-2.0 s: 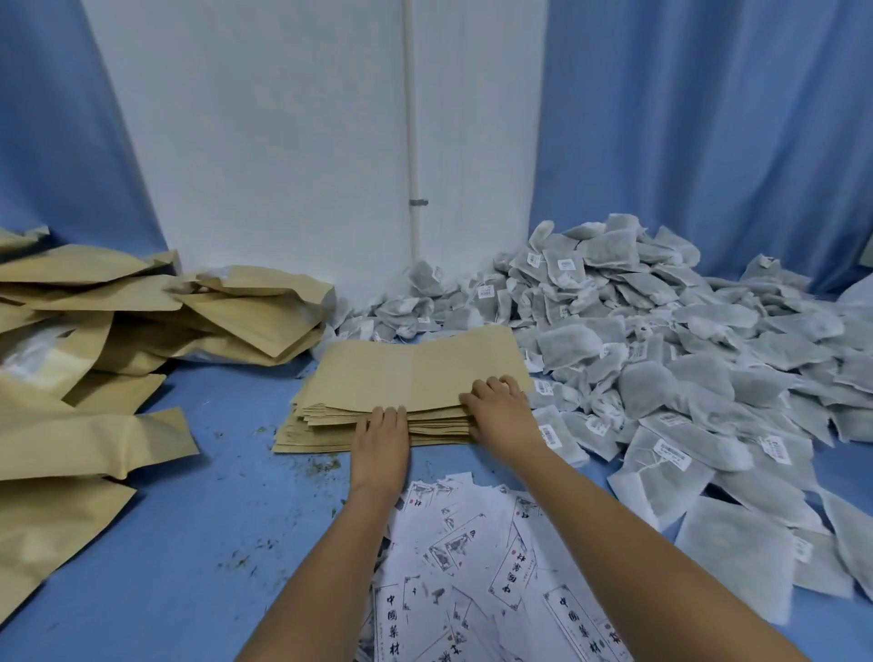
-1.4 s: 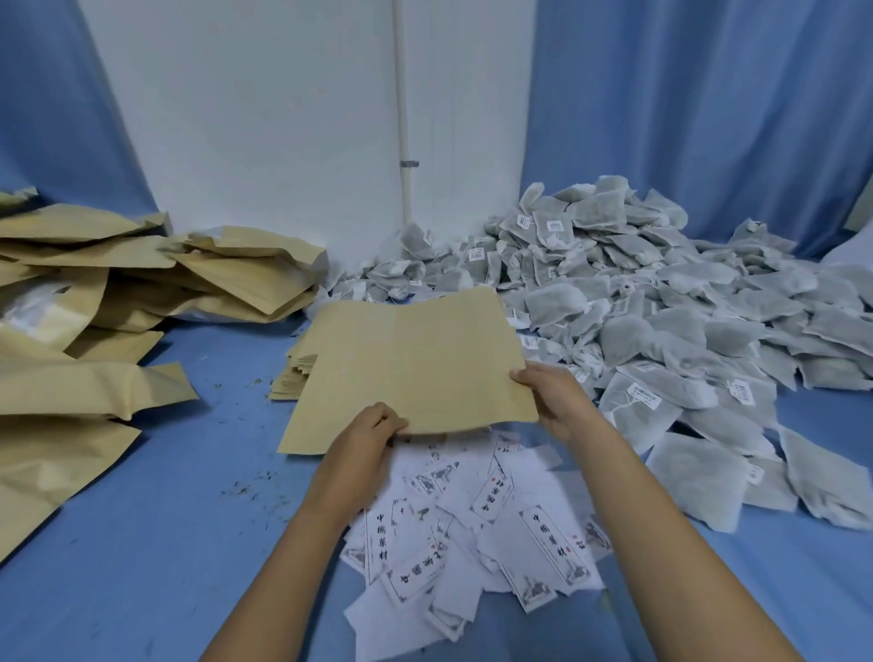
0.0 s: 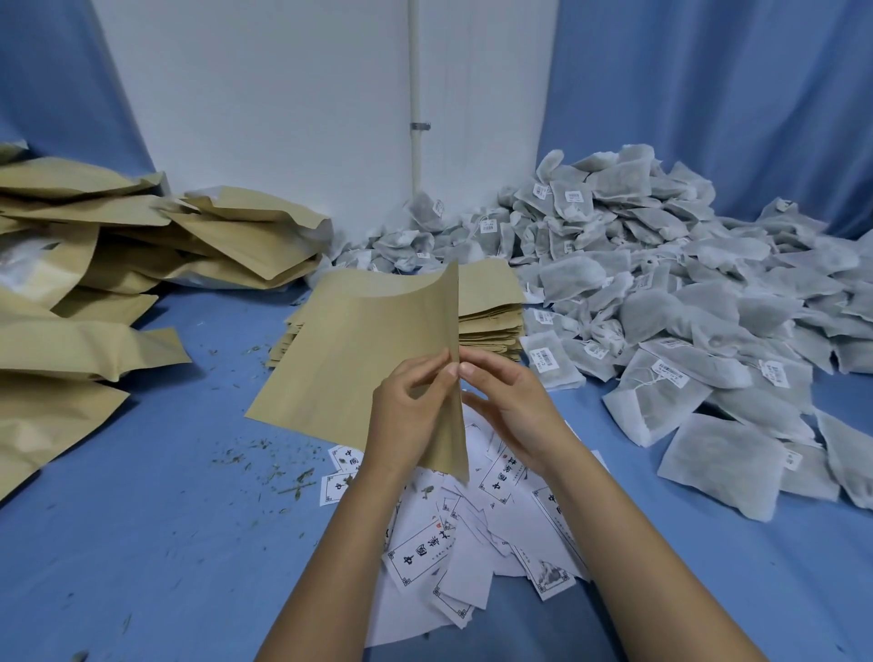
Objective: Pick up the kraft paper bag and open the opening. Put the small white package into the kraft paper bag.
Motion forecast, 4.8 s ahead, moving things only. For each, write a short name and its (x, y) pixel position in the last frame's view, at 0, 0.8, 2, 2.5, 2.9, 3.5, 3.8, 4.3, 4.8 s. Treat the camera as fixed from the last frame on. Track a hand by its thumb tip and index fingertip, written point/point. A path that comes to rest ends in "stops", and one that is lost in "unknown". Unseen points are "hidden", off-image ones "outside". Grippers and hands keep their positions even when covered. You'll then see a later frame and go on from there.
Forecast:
kraft paper bag: (371, 362) (381, 355) (341, 316) (387, 313) (432, 358) (387, 346) (413, 366) (400, 350) (394, 337)
bunch of small white sachets: (655, 397) (655, 397) (655, 397) (655, 397) (655, 397) (664, 372) (641, 354) (561, 333) (564, 268)
left hand: (454, 365)/(453, 350) (465, 372)/(455, 349) (360, 369)/(379, 343) (487, 349)/(513, 345) (510, 345)/(541, 325) (445, 271)/(458, 272) (463, 310)/(473, 314) (447, 315)/(466, 322) (454, 298)/(466, 310)
right hand: (459, 368)/(445, 351) (471, 357)/(450, 357) (500, 401)/(487, 402) unknown

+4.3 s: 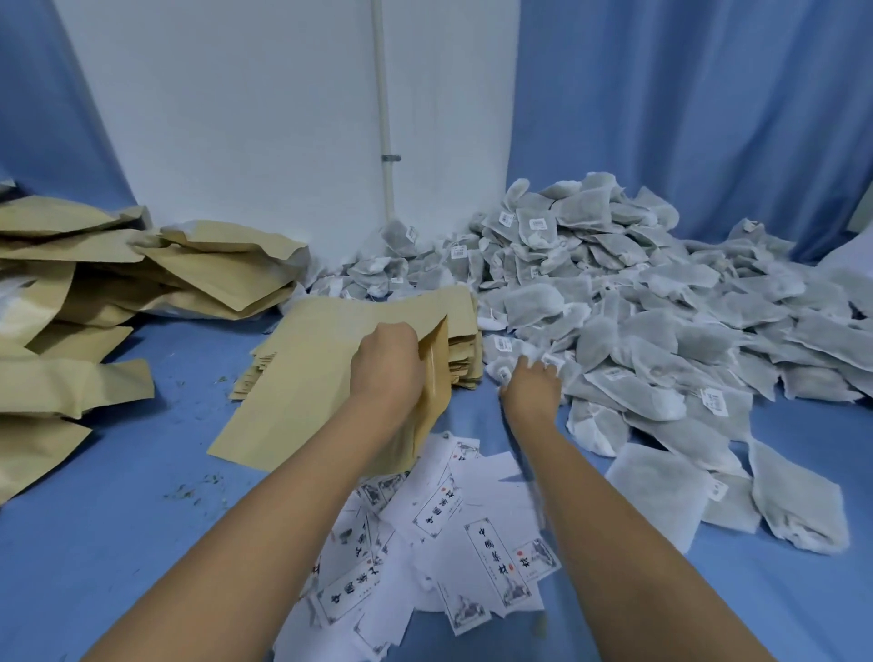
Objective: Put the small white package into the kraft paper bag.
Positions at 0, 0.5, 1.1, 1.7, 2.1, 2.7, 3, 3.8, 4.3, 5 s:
kraft paper bag: (327, 396) (323, 385) (354, 378) (360, 390) (378, 393) (367, 387) (357, 383) (325, 376) (312, 376) (321, 379)
bunch of small white sachets: (516, 362) (494, 310) hidden hidden hidden hidden hidden hidden hidden hidden
bunch of small white sachets: (596, 426) (596, 426) (596, 426) (596, 426) (647, 410) (524, 375) (536, 393) (457, 325) (412, 394) hidden
left hand: (386, 355)/(402, 363) (394, 339)/(400, 352) (404, 344)/(413, 365) (425, 332)/(428, 336) (440, 338)/(448, 352) (426, 329)/(432, 348) (417, 318)/(422, 336) (377, 309)/(385, 331) (371, 310)/(386, 330) (314, 297)/(312, 302)
right hand: (510, 382)/(528, 362) (514, 314)/(506, 301) (411, 375)/(402, 379) (447, 370)/(433, 379) (587, 412)/(600, 394) (517, 409)/(502, 382) (509, 406)/(520, 371) (481, 355)/(480, 360) (375, 342)/(361, 345) (331, 368)/(317, 367)

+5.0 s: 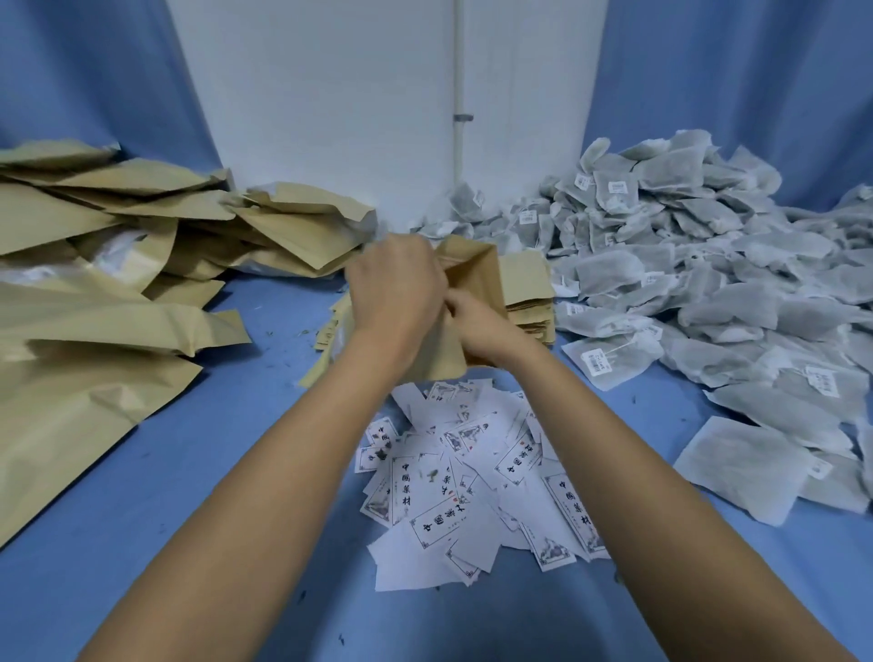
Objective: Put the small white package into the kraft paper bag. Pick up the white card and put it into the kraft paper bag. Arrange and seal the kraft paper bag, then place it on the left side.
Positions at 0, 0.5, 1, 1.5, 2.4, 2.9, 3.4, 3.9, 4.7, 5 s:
kraft paper bag: (416, 328) (312, 351) (313, 341) (314, 351) (343, 328) (426, 278) (440, 320) (443, 323) (450, 322) (460, 322)
white paper card: (412, 404) (412, 404) (419, 401) (417, 323) hidden hidden hidden hidden hidden hidden
left hand: (415, 248)/(409, 254) (372, 275)/(376, 286) (357, 281)/(364, 294) (383, 286)/(387, 302) (417, 316)/(424, 318) (408, 338)/(397, 333) (407, 356)/(398, 351) (411, 361)/(402, 357) (423, 360)/(412, 357) (432, 367)/(422, 360)
right hand: (423, 319)/(412, 316) (453, 386)/(438, 397) (428, 418)/(427, 401) (424, 328)/(424, 325) (441, 284)/(408, 297) (499, 308)/(477, 301) (513, 355)/(515, 358) (500, 363)/(505, 366) (481, 365)/(490, 363) (477, 363)/(485, 355)

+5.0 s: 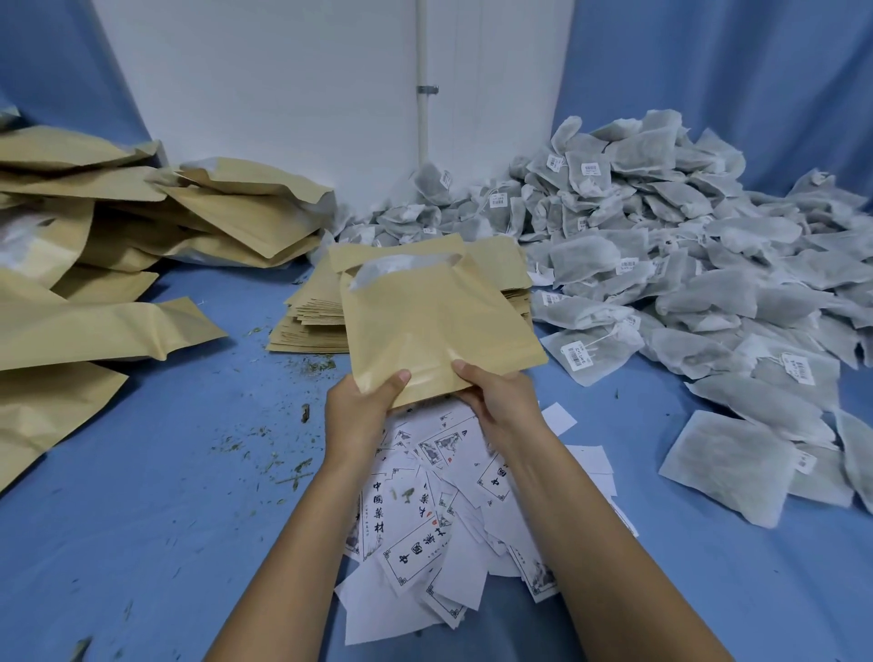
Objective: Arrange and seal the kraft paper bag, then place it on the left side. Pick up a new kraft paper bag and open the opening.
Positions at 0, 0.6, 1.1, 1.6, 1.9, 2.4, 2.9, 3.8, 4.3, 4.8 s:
kraft paper bag: (434, 319) (439, 323) (440, 320) (437, 319) (436, 317) (386, 276) (144, 130) (80, 154) stops
kraft paper bag: (494, 261) (494, 261) (494, 261) (494, 261) (494, 261) (494, 261) (494, 261) (494, 261) (408, 276) (396, 390)
left hand: (403, 370)/(391, 362) (404, 370)/(412, 384) (396, 367)/(399, 388) (383, 365)/(382, 393) (374, 365)/(375, 382) (295, 340)/(284, 298) outside (378, 338)/(377, 304) (433, 345)/(429, 293) (432, 469)/(450, 421)
right hand: (454, 363)/(462, 354) (433, 374)/(443, 385) (434, 369)/(437, 372) (480, 350)/(482, 352) (499, 349)/(499, 348) (456, 339)/(456, 309) (221, 180)/(221, 194) (453, 329)/(443, 322) (483, 317)/(468, 309) (510, 363)/(499, 351)

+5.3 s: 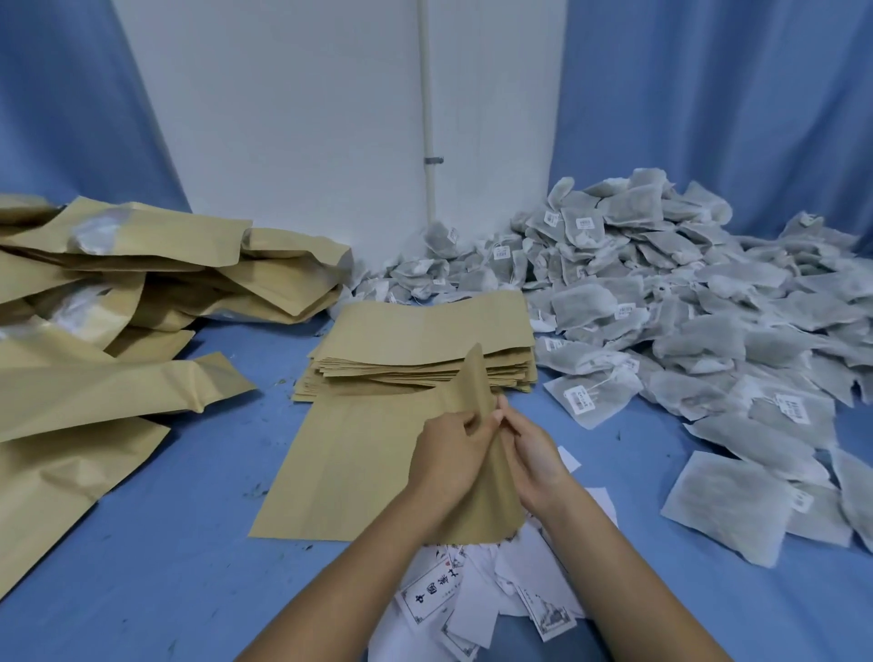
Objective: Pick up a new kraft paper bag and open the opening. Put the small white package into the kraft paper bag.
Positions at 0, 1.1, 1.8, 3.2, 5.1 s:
kraft paper bag: (389, 461) (381, 451) (379, 444) (375, 453) (411, 411)
left hand: (496, 409)/(486, 441) (485, 407)/(485, 426) (475, 417)/(485, 434) (459, 448)/(467, 471) (445, 365)/(462, 348)
right hand: (492, 409)/(468, 397) (493, 409)/(470, 395) (489, 419)/(489, 437) (478, 448)/(495, 462) (457, 415)/(466, 429)

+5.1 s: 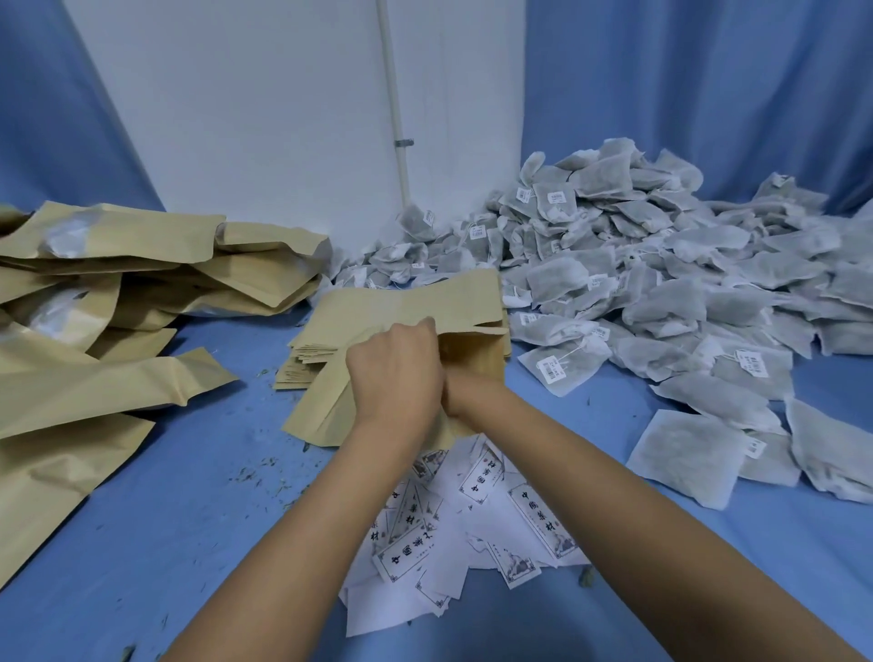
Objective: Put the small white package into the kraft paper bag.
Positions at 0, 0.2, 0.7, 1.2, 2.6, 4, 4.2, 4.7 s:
kraft paper bag: (375, 386) (378, 395) (413, 272) (413, 315) (381, 342) (418, 299) (379, 319) (410, 317)
bunch of small white sachets: (565, 362) (565, 362) (565, 362) (539, 351) (494, 329) hidden hidden hidden
left hand: (405, 341)/(424, 324) (407, 352)/(421, 342) (398, 270)/(406, 269) (461, 315)/(472, 309) (431, 332)/(441, 339) (482, 296)/(496, 272) (422, 271)/(423, 278) (464, 281)/(468, 292)
right hand: (425, 389)/(431, 401) (425, 435)/(425, 424) (489, 299)/(472, 300) (542, 363)/(550, 337) (484, 327)/(490, 324) unknown

